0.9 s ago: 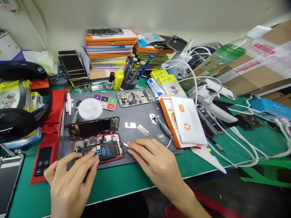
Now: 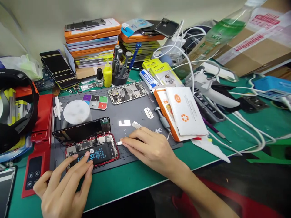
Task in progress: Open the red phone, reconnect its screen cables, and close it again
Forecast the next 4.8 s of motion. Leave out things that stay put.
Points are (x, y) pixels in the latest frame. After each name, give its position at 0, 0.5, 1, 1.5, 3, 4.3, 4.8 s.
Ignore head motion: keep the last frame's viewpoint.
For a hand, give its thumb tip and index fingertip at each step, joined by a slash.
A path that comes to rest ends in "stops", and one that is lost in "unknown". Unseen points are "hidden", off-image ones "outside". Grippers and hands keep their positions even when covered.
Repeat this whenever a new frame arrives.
red phone: (92, 151) (92, 152) (91, 155) (92, 156) (86, 162) (73, 196) (89, 161)
white charging cable: (121, 144) (118, 144) (116, 146) (117, 147) (148, 160) hidden (145, 160)
left hand: (84, 165)/(91, 165) (88, 166)/(93, 166) (90, 169)/(94, 167) (90, 167)/(95, 168) (52, 199)/(56, 202) (56, 210)/(64, 210) (118, 128)/(113, 133)
right hand: (126, 141)/(123, 141) (128, 142)/(122, 142) (126, 145)/(119, 143) (125, 144)/(120, 144) (108, 160)/(102, 162) unknown

